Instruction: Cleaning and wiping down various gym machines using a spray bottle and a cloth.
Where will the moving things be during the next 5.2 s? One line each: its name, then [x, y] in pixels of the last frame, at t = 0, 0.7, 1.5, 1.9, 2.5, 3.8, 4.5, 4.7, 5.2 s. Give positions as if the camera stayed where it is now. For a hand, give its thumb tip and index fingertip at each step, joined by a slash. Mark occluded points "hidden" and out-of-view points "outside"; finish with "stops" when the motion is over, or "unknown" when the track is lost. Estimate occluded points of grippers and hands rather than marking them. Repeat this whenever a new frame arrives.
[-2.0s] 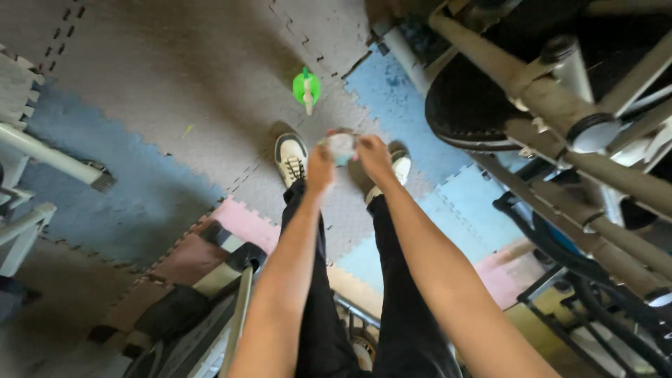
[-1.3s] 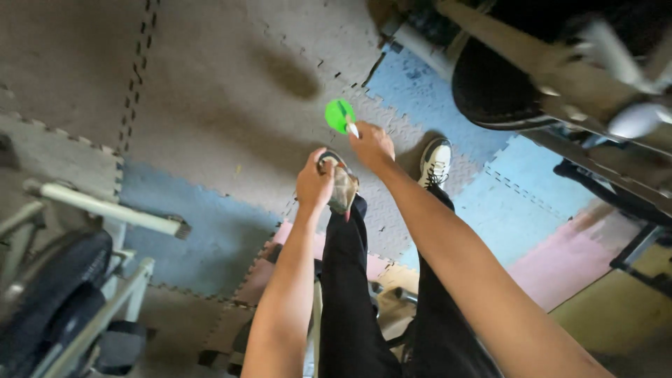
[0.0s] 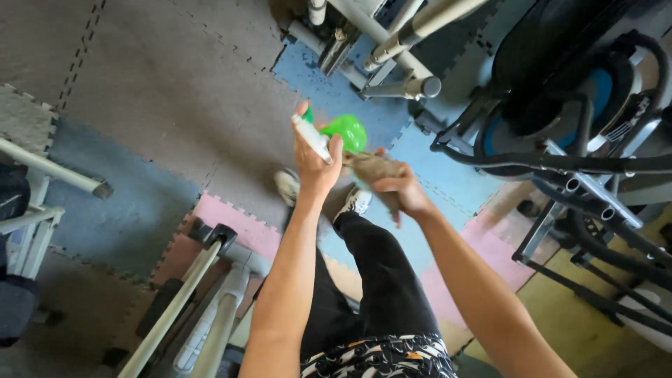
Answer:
green spray bottle: [336, 134] [365, 149] [346, 160] [346, 160] [354, 148] [362, 142] [372, 140] [373, 138] [362, 137]
multicolored cleaning cloth: [378, 176] [408, 183] [420, 79] [426, 76] [403, 77] [403, 80] [405, 107] [400, 98] [385, 97]
left hand: [335, 135]/[305, 105] [376, 151]/[371, 113] [356, 161]/[338, 130] [354, 159]/[334, 132] [363, 152]/[351, 130] [367, 143]/[358, 116] [376, 141]/[372, 113] [377, 140]/[374, 111] [366, 138]/[360, 118]
right hand: [378, 187]/[375, 180] [424, 185]/[411, 165] [394, 140]/[403, 109] [428, 89]/[417, 87] [396, 89]/[392, 85] [410, 92]/[406, 92] [417, 98]/[407, 79] [398, 102]/[396, 95] [379, 99]/[381, 96]

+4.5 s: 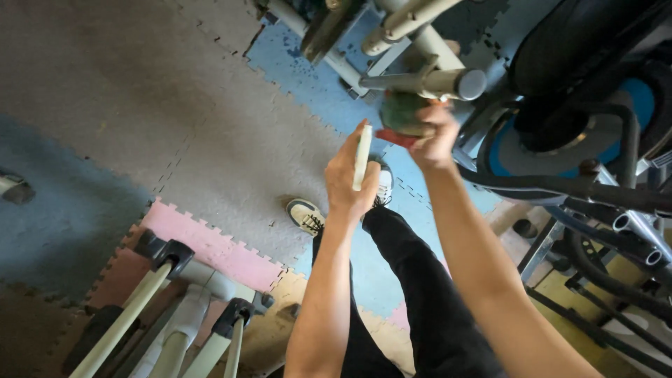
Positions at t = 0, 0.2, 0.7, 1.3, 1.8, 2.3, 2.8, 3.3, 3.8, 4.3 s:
green spray bottle: [361, 160] [360, 158] [351, 154] [342, 133] [337, 132] [334, 137] [333, 139] [338, 144] [321, 147] [322, 153]
multicolored cleaning cloth: [405, 116] [396, 103] [375, 100] [334, 104] [342, 85] [347, 83] [347, 83] [345, 113] [358, 139] [372, 165]
left hand: [366, 162]/[363, 122] [367, 159]/[365, 120] [351, 151]/[345, 126] [344, 117]/[329, 102] [336, 118]/[322, 101] [335, 119]/[324, 101] [334, 122]/[323, 101] [335, 135]/[324, 117] [362, 120]/[343, 97] [367, 122]/[345, 103]
right hand: [422, 106]/[410, 79] [393, 108]/[392, 99] [368, 102]/[370, 98] [342, 117]/[342, 102] [343, 99]/[347, 74] [348, 91]/[352, 70] [341, 94]/[340, 75] [344, 121]/[346, 121] [358, 155]/[355, 152] [363, 151]/[360, 152]

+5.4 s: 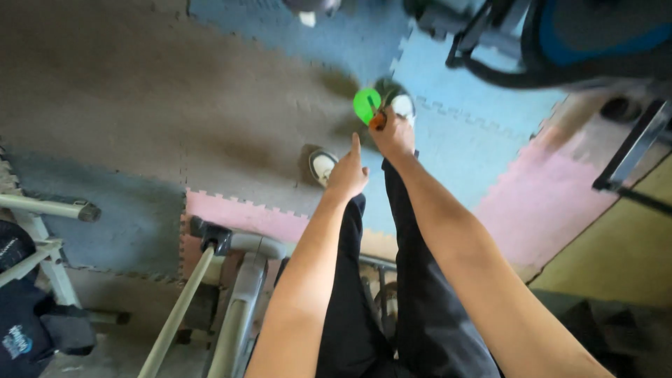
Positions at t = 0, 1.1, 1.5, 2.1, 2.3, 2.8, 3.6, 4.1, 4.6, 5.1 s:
multicolored cleaning cloth: [379, 120] [378, 103] [321, 90] [294, 79] [289, 73] hidden hidden hidden outside outside
left hand: [367, 170]/[353, 134] [343, 139]/[332, 107] [263, 105]/[249, 52] [252, 67]/outside [232, 34]/outside outside outside outside outside outside
right hand: [371, 125]/[383, 114] [375, 110]/[372, 112] [318, 85]/[321, 86] [300, 74]/[282, 88] [291, 65]/[271, 91] outside outside outside outside outside

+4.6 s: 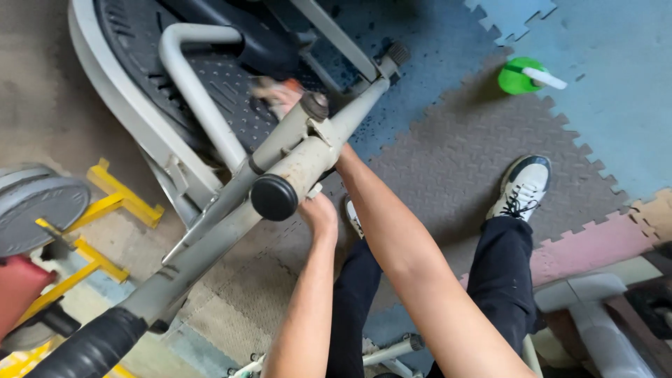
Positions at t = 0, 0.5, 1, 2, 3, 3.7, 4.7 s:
multicolored cleaning cloth: [277, 92] [252, 94] [268, 110] hidden [287, 89] [278, 91] [258, 105]
left hand: [308, 177]/[304, 168] [311, 175]/[310, 166] [311, 173]/[302, 167] [298, 172]/[303, 165] [301, 175]/[305, 169] [292, 170]/[292, 165] [306, 175]/[307, 167]
right hand: [299, 144]/[296, 133] [268, 135]/[256, 112] [301, 160]/[299, 154] [321, 144]/[316, 136] [311, 150]/[309, 136] [310, 147]/[310, 138] [288, 152]/[284, 146]

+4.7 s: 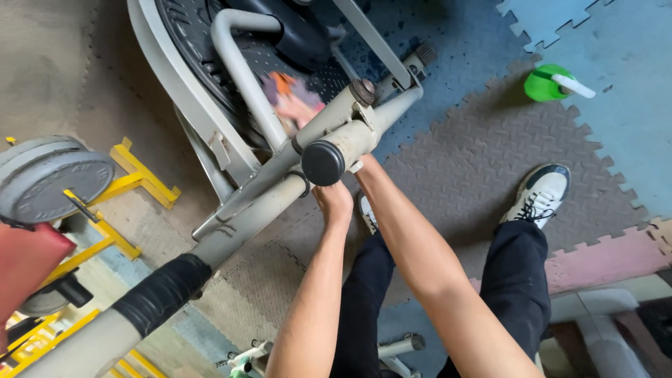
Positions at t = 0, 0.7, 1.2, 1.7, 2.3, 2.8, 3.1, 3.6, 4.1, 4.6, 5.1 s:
multicolored cleaning cloth: [289, 92] [292, 89] hidden hidden [318, 83] [285, 82] [298, 85] [316, 90] [330, 94] [306, 102] [299, 103]
left hand: [329, 164]/[330, 157] [328, 165]/[327, 158] [328, 171]/[331, 171] [337, 166]/[328, 162] [333, 173]/[313, 166] [335, 169]/[313, 166] [333, 170]/[317, 165] [334, 167]/[316, 163] [340, 176]/[327, 169] [347, 172]/[329, 164] [325, 165]/[322, 156]
right hand: [314, 140]/[310, 134] [319, 135]/[320, 122] [340, 152]/[338, 141] [342, 147]/[341, 128] [338, 148]/[334, 135] [297, 107]/[284, 85] [312, 112]/[302, 89] [345, 136]/[341, 125] [335, 146]/[336, 124] [324, 152]/[320, 149] [322, 156]/[317, 150]

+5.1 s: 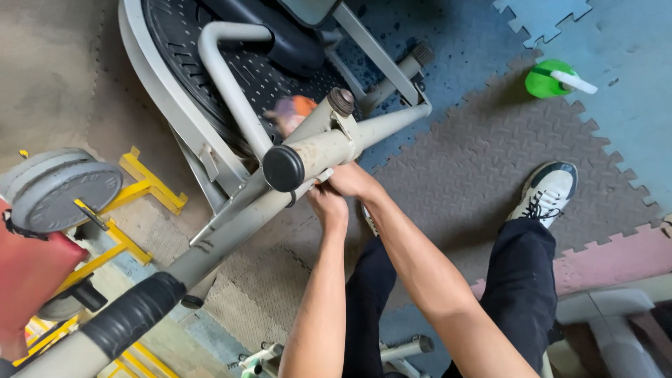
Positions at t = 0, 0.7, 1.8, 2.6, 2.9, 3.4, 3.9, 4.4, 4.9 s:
multicolored cleaning cloth: [294, 110] [355, 163] hidden hidden [315, 115] [332, 200] [375, 179] [423, 156] [477, 130]
left hand: [321, 171]/[319, 162] [314, 167]/[314, 159] [323, 164]/[312, 161] [319, 173]/[314, 166] [341, 185]/[338, 179] [333, 184]/[339, 177] [339, 182]/[335, 178] [338, 173]/[335, 169] [407, 166]/[385, 168]
right hand: [318, 161]/[313, 156] [327, 173]/[319, 159] [348, 132]/[346, 125] [335, 158]/[339, 150] [338, 166]/[336, 156] [337, 174]/[335, 163] [349, 162]/[353, 147] [358, 145]/[359, 136] [496, 118]/[497, 116]

